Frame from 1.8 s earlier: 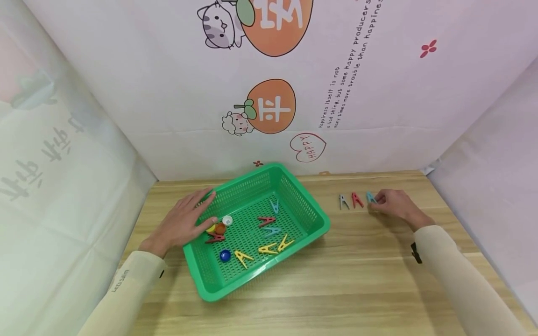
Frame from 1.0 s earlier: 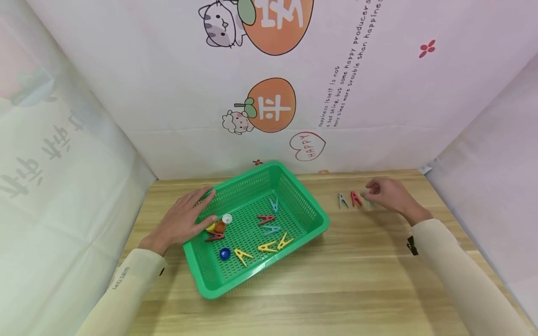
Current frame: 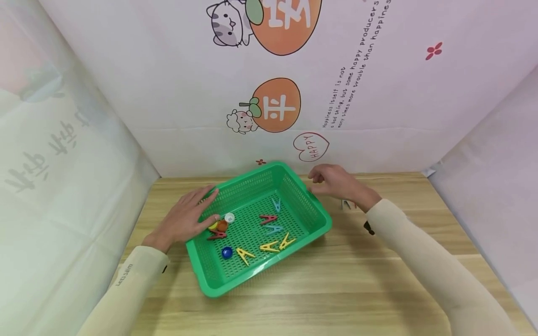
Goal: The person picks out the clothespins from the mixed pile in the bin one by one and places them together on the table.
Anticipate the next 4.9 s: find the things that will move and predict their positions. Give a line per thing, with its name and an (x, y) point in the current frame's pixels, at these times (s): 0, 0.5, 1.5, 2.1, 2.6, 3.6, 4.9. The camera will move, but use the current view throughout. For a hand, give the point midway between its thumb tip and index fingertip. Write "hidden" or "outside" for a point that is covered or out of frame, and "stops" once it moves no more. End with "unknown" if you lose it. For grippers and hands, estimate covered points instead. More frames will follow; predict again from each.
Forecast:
yellow clothespin: (244, 255) (244, 255) (244, 255) (244, 255) (242, 256) (242, 249) (269, 208)
right hand: (315, 184) (290, 189) (256, 230) (253, 247) (255, 255) (257, 249) (284, 211)

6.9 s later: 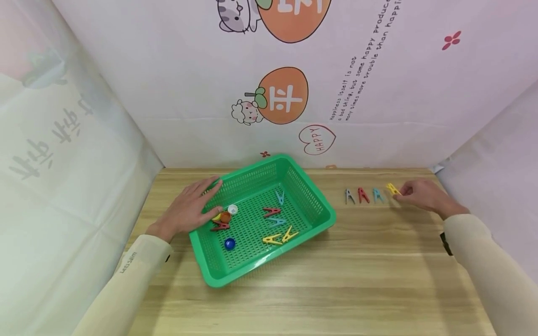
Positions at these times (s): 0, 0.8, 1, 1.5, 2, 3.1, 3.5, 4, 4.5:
right hand: (404, 198) (399, 200) (400, 201) (404, 198) (394, 190) (339, 171) (315, 171) (289, 177) (265, 193)

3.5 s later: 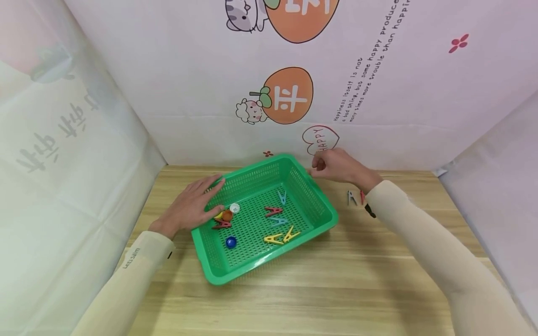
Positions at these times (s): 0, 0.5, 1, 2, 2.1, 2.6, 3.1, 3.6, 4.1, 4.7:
red clothespin: (222, 225) (222, 225) (222, 225) (222, 225) (220, 224) (222, 225) (225, 224) (230, 226) (247, 219) (237, 219)
right hand: (318, 171) (292, 177) (267, 193) (231, 229) (231, 229) (235, 229) (242, 228) (242, 224) (262, 212) (248, 214)

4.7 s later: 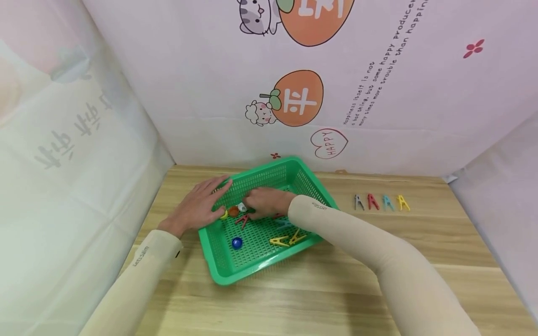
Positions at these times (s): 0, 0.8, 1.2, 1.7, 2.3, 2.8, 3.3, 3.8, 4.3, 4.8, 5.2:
red clothespin: (243, 220) (247, 224) (249, 223) (249, 225) (261, 214) (287, 196) (327, 187) (351, 197) (355, 210) (362, 218) (365, 220)
right hand: (254, 215) (257, 233) (263, 223) (259, 225) (274, 215) (303, 200) (340, 192) (363, 202) (366, 218) (370, 227) (372, 230)

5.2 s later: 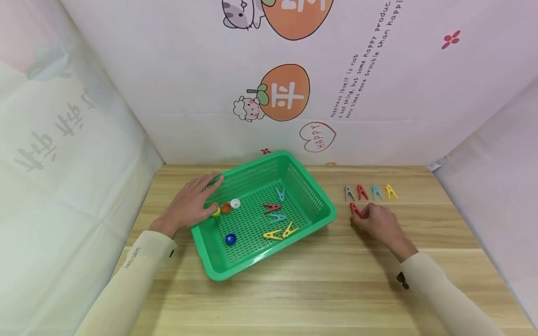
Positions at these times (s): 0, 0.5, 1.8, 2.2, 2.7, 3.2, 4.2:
right hand: (362, 220) (360, 223) (344, 178) (326, 162) (298, 169) (284, 196) (271, 210)

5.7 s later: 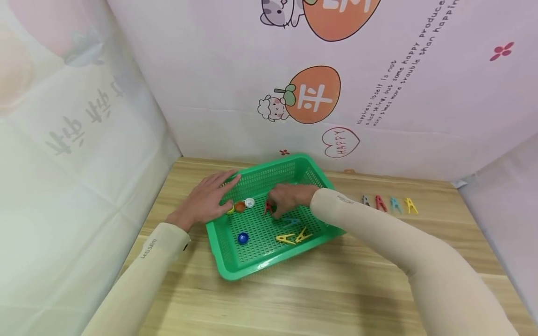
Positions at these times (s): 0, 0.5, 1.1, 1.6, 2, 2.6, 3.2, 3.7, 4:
red clothespin: (268, 207) (260, 214) (258, 214) (277, 200) (303, 192) (354, 195) (378, 211) (387, 222) (385, 222)
right hand: (283, 214) (272, 218) (271, 218) (289, 205) (315, 199) (364, 203) (385, 221) (392, 232) (390, 233)

